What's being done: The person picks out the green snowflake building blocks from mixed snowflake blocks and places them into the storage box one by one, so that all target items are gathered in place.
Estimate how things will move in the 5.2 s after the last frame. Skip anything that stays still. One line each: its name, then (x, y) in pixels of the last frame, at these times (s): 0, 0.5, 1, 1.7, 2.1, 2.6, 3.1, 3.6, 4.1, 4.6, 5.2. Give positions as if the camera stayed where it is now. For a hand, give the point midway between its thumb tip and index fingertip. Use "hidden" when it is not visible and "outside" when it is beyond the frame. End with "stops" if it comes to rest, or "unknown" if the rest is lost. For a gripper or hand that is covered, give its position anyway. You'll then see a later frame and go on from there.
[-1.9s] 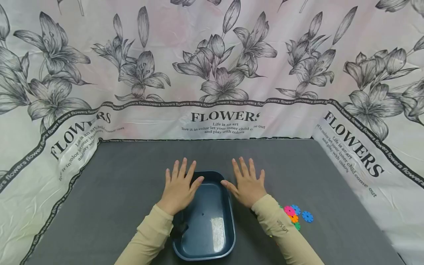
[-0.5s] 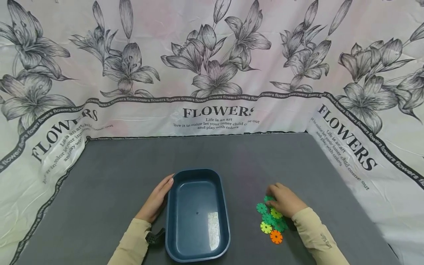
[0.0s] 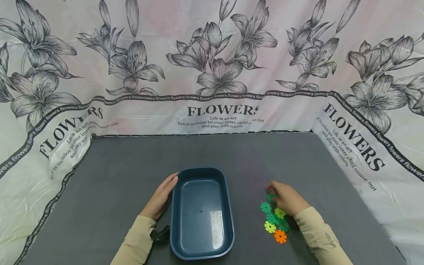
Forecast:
green snowflake block: (271, 197) (267, 189) (237, 172) (187, 185) (184, 184) (183, 188) stops
right hand: (271, 194) (269, 184) (243, 169) (195, 180) (192, 180) (190, 183) (193, 182) (195, 177) (242, 187) (273, 200) (273, 197)

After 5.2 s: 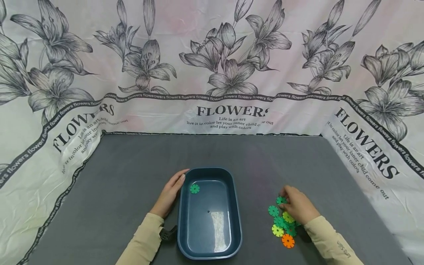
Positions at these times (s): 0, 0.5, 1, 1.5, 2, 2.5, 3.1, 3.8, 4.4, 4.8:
green snowflake block: (281, 200) (265, 191) (237, 184) (215, 184) (202, 193) (193, 203) stops
right hand: (281, 200) (268, 187) (241, 178) (220, 178) (207, 186) (199, 195) (199, 198) (203, 193) (255, 189) (276, 207)

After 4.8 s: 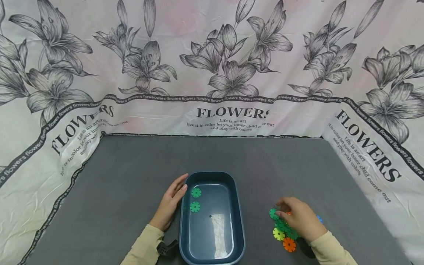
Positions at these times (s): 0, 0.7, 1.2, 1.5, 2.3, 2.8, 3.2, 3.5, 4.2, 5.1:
green snowflake block: (274, 213) (273, 213) (271, 210) (266, 199) (215, 196) (201, 207) (193, 220) stops
right hand: (277, 209) (272, 212) (273, 207) (269, 194) (221, 190) (206, 200) (198, 213) (198, 215) (202, 214) (293, 218)

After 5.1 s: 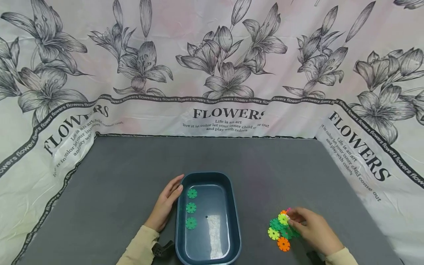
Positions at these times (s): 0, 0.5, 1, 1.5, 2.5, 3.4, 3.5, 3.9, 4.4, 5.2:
green snowflake block: (286, 232) (285, 233) (287, 231) (274, 214) (202, 221) (192, 233) (192, 234) (191, 237) (189, 232) (190, 231)
right hand: (288, 218) (285, 231) (286, 229) (278, 209) (208, 214) (198, 228) (198, 229) (198, 233) (198, 230) (253, 212)

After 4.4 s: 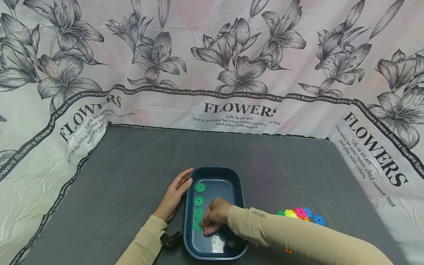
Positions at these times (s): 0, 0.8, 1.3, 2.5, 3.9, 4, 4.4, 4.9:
green snowflake block: hidden hidden (303, 226) (302, 225) (287, 205) (275, 201) (237, 198) (209, 216)
right hand: (206, 224) (264, 210) (300, 225) (302, 227) (292, 199) (281, 196) (242, 194) (213, 208)

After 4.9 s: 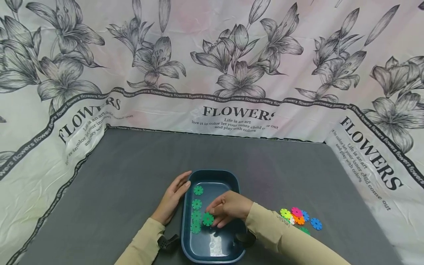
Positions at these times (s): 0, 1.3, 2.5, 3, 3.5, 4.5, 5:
green snowflake block: (207, 219) (196, 242) stops
green snowflake block: (304, 231) (304, 231) (304, 231) (306, 231) (307, 230) (290, 215) (240, 203)
right hand: (211, 211) (202, 228) (232, 207) (297, 227) (305, 228) (292, 209) (242, 197)

